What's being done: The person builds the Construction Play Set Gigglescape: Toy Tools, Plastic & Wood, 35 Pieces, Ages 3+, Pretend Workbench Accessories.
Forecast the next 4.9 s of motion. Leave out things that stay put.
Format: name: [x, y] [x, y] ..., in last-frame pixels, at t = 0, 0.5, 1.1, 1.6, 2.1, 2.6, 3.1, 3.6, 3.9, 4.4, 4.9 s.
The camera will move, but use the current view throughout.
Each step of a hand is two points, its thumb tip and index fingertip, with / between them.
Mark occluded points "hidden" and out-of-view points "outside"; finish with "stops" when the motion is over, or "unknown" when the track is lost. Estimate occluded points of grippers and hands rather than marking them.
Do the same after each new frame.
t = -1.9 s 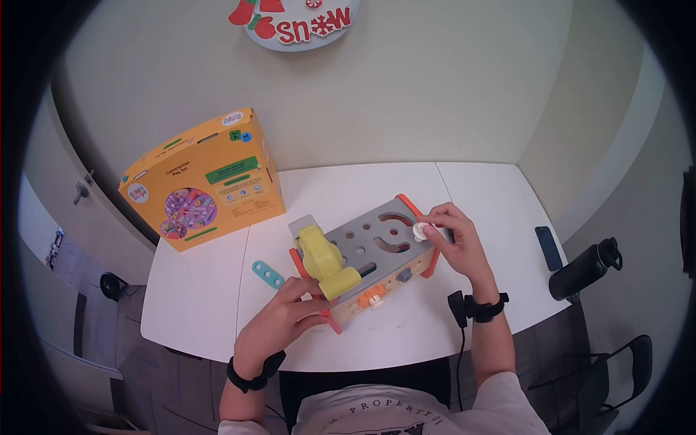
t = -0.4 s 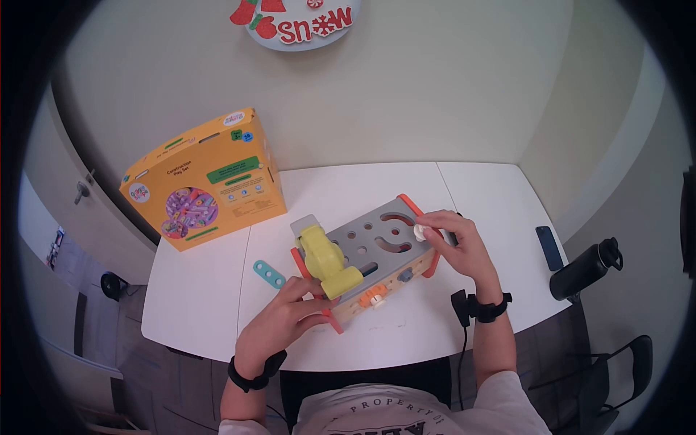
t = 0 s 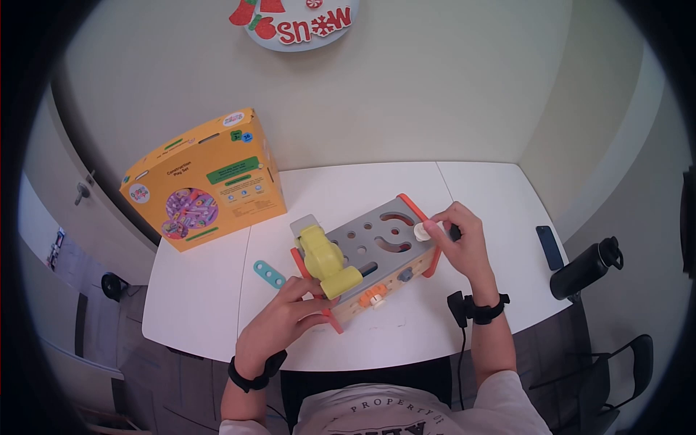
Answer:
right hand: [426, 227]/[428, 220] [414, 231]/[419, 220] [414, 227]/[419, 220] [425, 233]/[421, 220] [411, 228]/[422, 223] [419, 224]/[423, 214] [413, 228]/[419, 220] [418, 228]/[422, 215] [424, 227]/[427, 217] [418, 230]/[421, 222] [415, 233]/[422, 223]

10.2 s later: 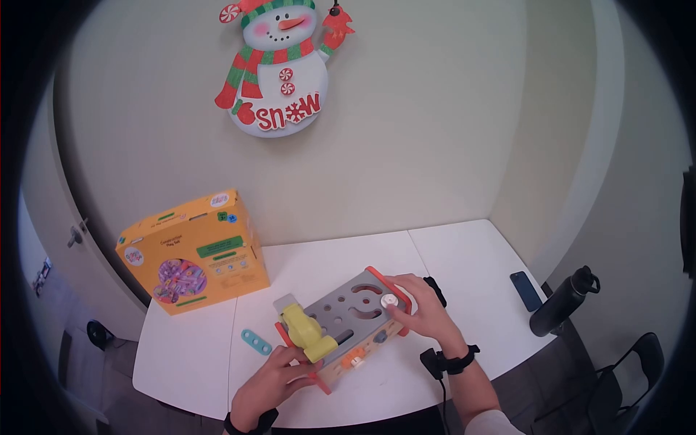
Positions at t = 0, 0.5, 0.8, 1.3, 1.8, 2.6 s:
left hand: [313, 389]/[320, 367] [314, 388]/[323, 367] [309, 382]/[318, 372] [314, 384]/[324, 366] [314, 388]/[321, 365] [252, 354]/[258, 340]
right hand: [388, 304]/[386, 281] [385, 304]/[383, 287] [393, 304]/[385, 284] [395, 308]/[389, 283] [388, 309]/[385, 282] [392, 322]/[395, 275]

